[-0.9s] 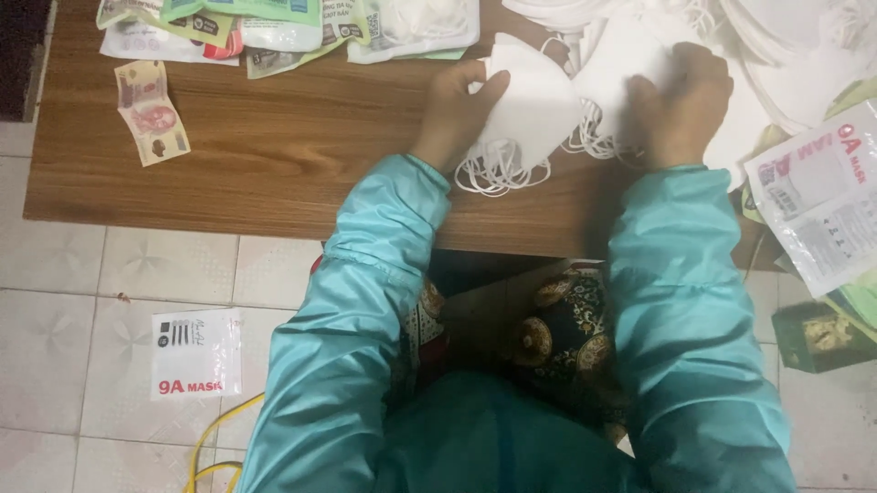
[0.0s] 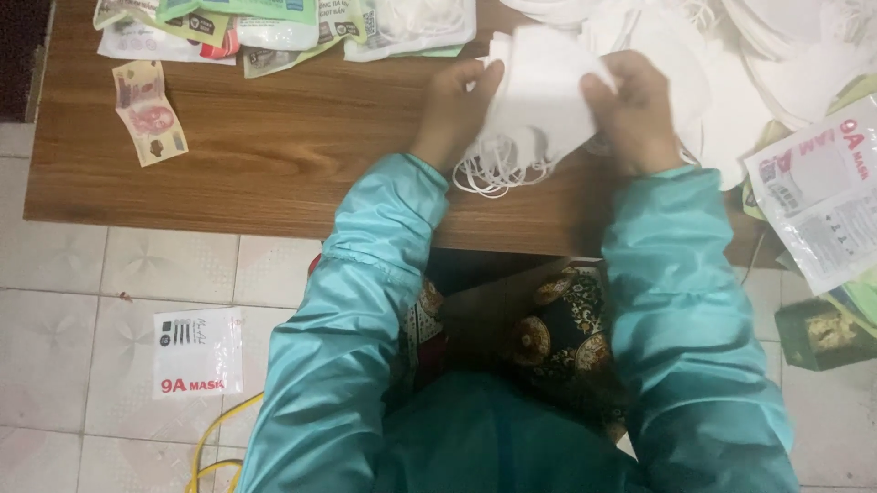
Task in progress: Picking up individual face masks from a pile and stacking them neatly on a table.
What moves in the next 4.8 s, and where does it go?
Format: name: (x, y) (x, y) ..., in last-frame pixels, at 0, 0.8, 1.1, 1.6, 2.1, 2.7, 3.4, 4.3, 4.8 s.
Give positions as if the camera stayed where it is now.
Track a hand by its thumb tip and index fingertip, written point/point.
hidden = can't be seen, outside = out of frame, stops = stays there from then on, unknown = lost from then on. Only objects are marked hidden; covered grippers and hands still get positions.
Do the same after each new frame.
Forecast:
stack of white face masks: (521, 120) (521, 106) (519, 107) (524, 117) (501, 121) (522, 107) (514, 144) (532, 84) (525, 83)
white folded face mask: hidden (660, 64) (654, 67) (531, 106) hidden hidden hidden hidden hidden
left hand: (498, 64)/(480, 99) (501, 74)/(509, 75) (500, 76)/(507, 72) (516, 73)/(509, 95) (486, 84)/(466, 56) (473, 46)/(493, 77) (535, 116)/(526, 53) (494, 40)/(503, 51) (492, 39)/(504, 48)
right hand: (588, 79)/(589, 75) (651, 92)/(693, 76) (705, 49)/(713, 52) (567, 87)/(571, 82) (543, 138)/(529, 76) (516, 120)/(520, 100) (536, 146)/(544, 155) (580, 79)/(572, 36) (573, 82)/(566, 79)

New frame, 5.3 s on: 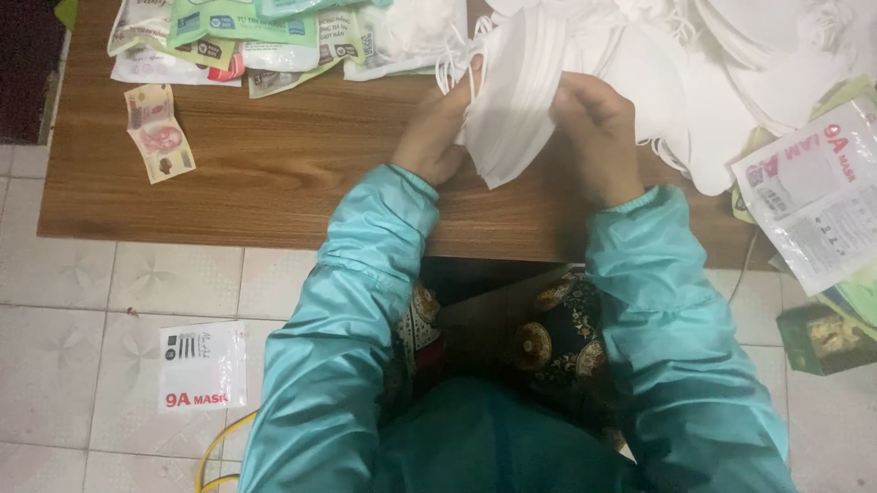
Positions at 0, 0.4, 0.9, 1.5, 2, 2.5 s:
left hand: (480, 55)/(494, 64) (480, 56)/(498, 61) (480, 54)/(497, 62) (477, 91)/(477, 58) (482, 63)/(489, 63) (489, 77)/(485, 64)
right hand: (556, 95)/(542, 85) (550, 96)/(548, 76) (556, 90)/(549, 92) (528, 123)/(536, 68) (542, 107)/(538, 72) (539, 109)/(564, 35)

